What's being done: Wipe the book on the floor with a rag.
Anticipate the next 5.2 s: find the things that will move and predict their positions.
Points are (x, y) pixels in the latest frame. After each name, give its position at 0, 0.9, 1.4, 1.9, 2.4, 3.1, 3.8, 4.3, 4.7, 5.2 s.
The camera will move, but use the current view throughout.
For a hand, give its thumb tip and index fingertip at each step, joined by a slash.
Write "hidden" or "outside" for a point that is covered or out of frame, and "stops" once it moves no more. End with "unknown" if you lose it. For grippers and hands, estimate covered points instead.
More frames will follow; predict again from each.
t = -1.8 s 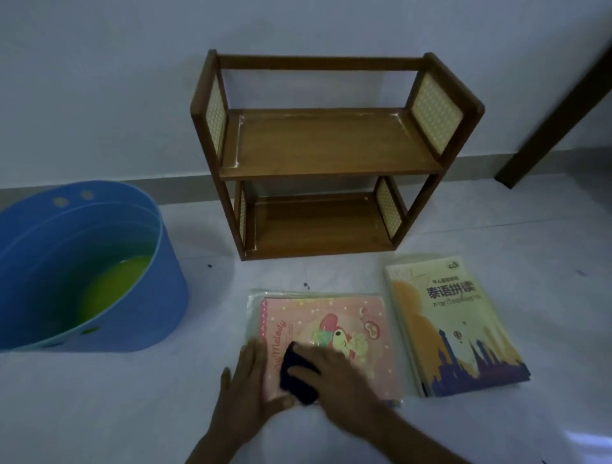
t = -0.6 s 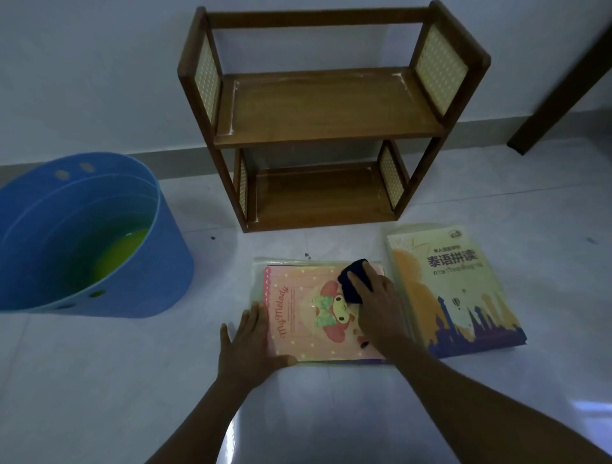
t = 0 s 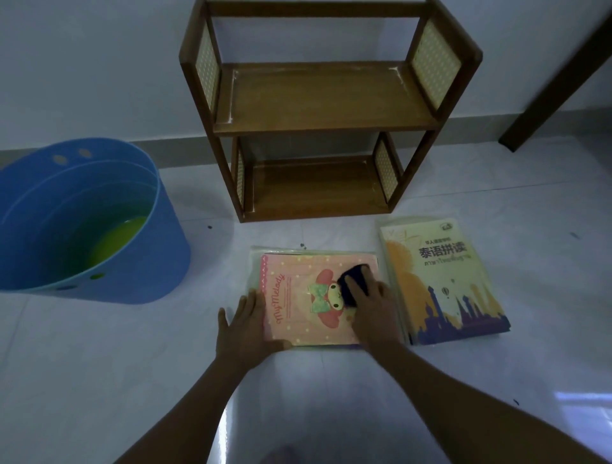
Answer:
dark blue rag: (355, 285) (428, 257) (343, 278) (305, 258) (367, 277) (365, 308) (365, 308) (365, 308) (316, 299) (272, 280)
pink My Melody notebook: (322, 299) (343, 239) (310, 292) (310, 292) (310, 292) (292, 226) (416, 252) (442, 283) stops
left hand: (294, 342)/(257, 289) (312, 275)/(309, 258) (277, 293)/(262, 275) (277, 299)/(263, 275) (271, 370)/(289, 315) (228, 196)/(237, 193) (402, 255)/(408, 237) (388, 264)/(378, 233) (294, 331)/(260, 268) (292, 326)/(264, 271)
right hand: (359, 315)/(349, 279) (432, 269)/(442, 249) (347, 295)/(342, 269) (304, 286)/(297, 251) (369, 298)/(367, 273) (331, 221)/(327, 221) (447, 236)/(450, 230) (452, 268)/(474, 248) (305, 332)/(308, 295) (276, 315)/(266, 276)

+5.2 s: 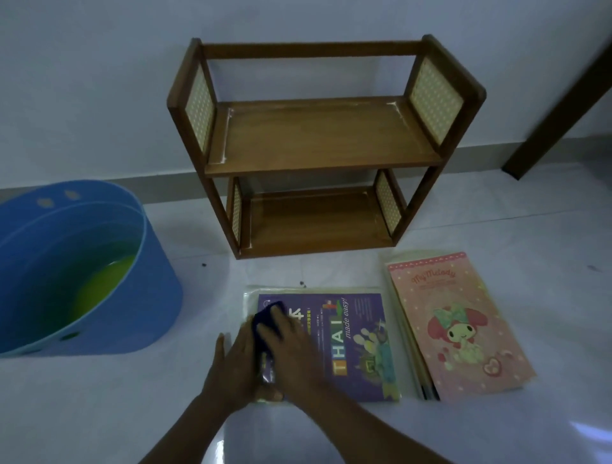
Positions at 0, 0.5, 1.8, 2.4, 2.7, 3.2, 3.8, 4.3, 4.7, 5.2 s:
dark blue rag: (269, 325) (294, 363) (386, 278) (285, 335) (258, 328) (255, 317) (272, 381) (360, 335) (373, 361) (373, 361)
purple Thai textbook in plastic sleeve: (323, 345) (323, 345) (295, 324) (291, 338) (291, 338) (291, 338) (291, 338) (292, 341) (296, 312) (277, 296)
left hand: (291, 382)/(260, 316) (286, 387)/(251, 333) (253, 319)/(265, 332) (246, 338)/(240, 353) (243, 341)/(240, 351) (243, 346)/(240, 355) (244, 347)/(242, 356) (237, 392)/(267, 362) (214, 310)/(232, 294) (217, 305)/(221, 300)
right hand: (273, 366)/(262, 322) (305, 407)/(287, 369) (384, 279)/(382, 262) (301, 363)/(281, 335) (268, 375)/(251, 326) (261, 341)/(247, 303) (287, 407)/(263, 380) (349, 380)/(354, 336) (354, 361)/(353, 314) (331, 301)/(327, 286)

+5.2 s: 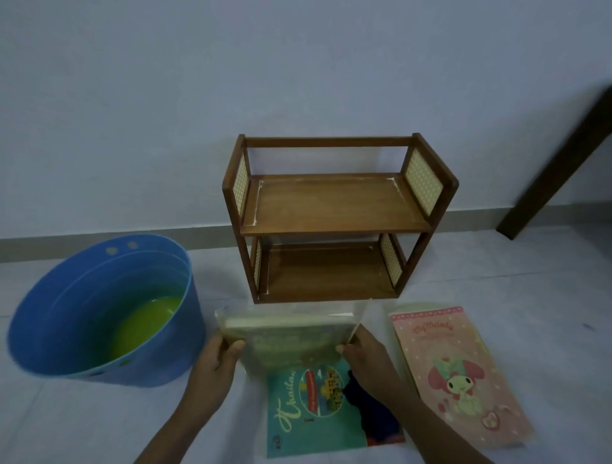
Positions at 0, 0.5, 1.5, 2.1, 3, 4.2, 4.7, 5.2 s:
dark blue rag: (373, 413) (373, 413) (373, 413) (305, 370) (367, 366) (283, 417) (286, 358) (366, 368)
purple Thai textbook in plastic sleeve: (292, 339) (352, 331) (451, 371) stops
left hand: (243, 342)/(247, 338) (314, 326)/(313, 317) (356, 351)/(338, 316) (268, 437)/(255, 358) (314, 450)/(306, 385) (265, 400)/(257, 353) (265, 394)/(258, 350) (251, 411)/(246, 392)
right hand: (338, 345)/(335, 331) (405, 319)/(403, 312) (403, 363)/(409, 335) (325, 409)/(302, 374) (370, 387)/(365, 360) (283, 449)/(274, 440) (293, 382)/(279, 353) (373, 411)/(366, 378)

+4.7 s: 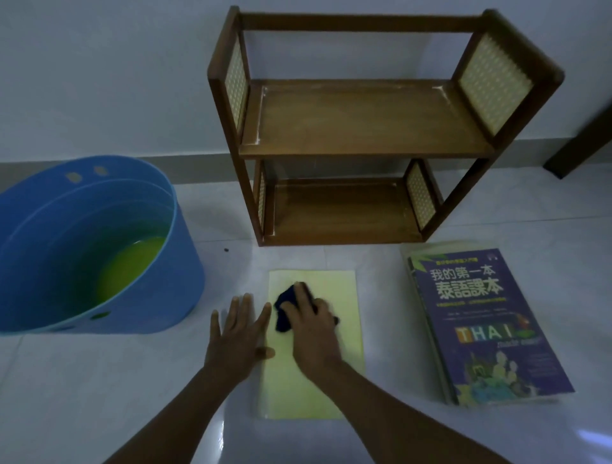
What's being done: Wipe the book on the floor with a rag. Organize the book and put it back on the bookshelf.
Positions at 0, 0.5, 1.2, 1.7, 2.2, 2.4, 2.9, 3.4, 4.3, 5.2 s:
dark blue rag: (298, 307) (389, 319) (413, 335) stops
purple Thai textbook in plastic sleeve: (486, 324) (486, 324) (486, 324) (486, 324) (486, 324) (486, 324) (486, 324) (486, 324) (483, 326) (501, 270)
teal and red Thailand book: (312, 342) (312, 342) (314, 333) (320, 282) (313, 280) (315, 289) (312, 332) (315, 351) stops
left hand: (274, 343)/(265, 297) (260, 361)/(252, 341) (229, 365)/(262, 317) (258, 285)/(270, 285) (251, 298)/(259, 286) (256, 303)/(266, 293) (260, 327)/(258, 329) (364, 299)/(350, 286) (467, 316)/(445, 307) (447, 267)/(440, 212)
right hand: (305, 332)/(289, 301) (394, 362)/(387, 329) (359, 336)/(365, 319) (394, 282)/(383, 276) (369, 289)/(363, 279) (369, 300)/(363, 286) (351, 319)/(347, 301) (424, 286)/(421, 274) (497, 295)/(513, 297) (535, 296)/(557, 248)

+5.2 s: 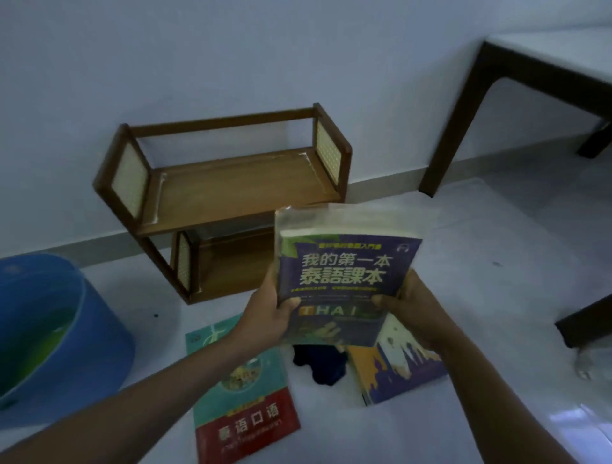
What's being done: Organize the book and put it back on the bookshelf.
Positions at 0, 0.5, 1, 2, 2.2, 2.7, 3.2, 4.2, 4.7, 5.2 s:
purple Thai textbook in plastic sleeve: (342, 285) (220, 373) (219, 378) (212, 346) (203, 326) (214, 353) (205, 353) (212, 359) (223, 304) (235, 241)
teal and red Thailand book: (241, 390) (241, 390) hidden hidden hidden (215, 309) (224, 304) (210, 329) hidden hidden
left hand: (302, 292)/(292, 252) (189, 396)/(175, 377) (195, 393)/(177, 378) (176, 348)/(170, 333) (167, 342)/(155, 323) (182, 374)/(170, 357) (186, 338)/(135, 266) (156, 380)/(153, 361) unknown
right hand: (374, 298)/(377, 260) (271, 360)/(265, 333) (268, 364)/(268, 341) (249, 334)/(252, 314) (251, 325)/(248, 296) (263, 350)/(252, 328) (261, 352)/(254, 328) (271, 355)/(270, 340) unknown

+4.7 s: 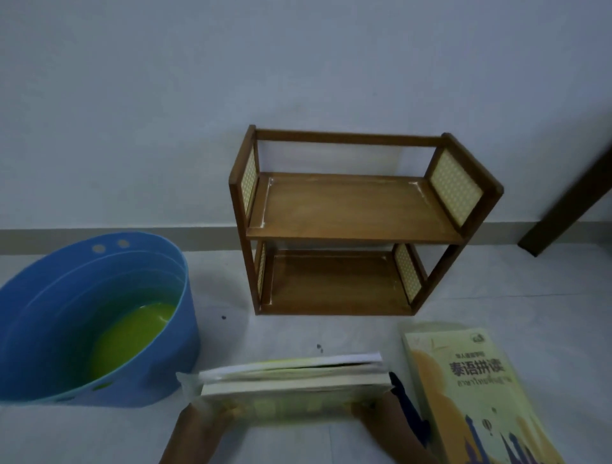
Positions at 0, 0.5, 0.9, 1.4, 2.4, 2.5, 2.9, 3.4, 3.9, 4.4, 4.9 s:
purple Thai textbook in plastic sleeve: (323, 332) (358, 268) (347, 207) (356, 208) (351, 195) stops
yellow book with purple skyline: (480, 402) (480, 402) (480, 402) (480, 402) (480, 402) (480, 402) (480, 402) (499, 410) (522, 360) (414, 375) (311, 389)

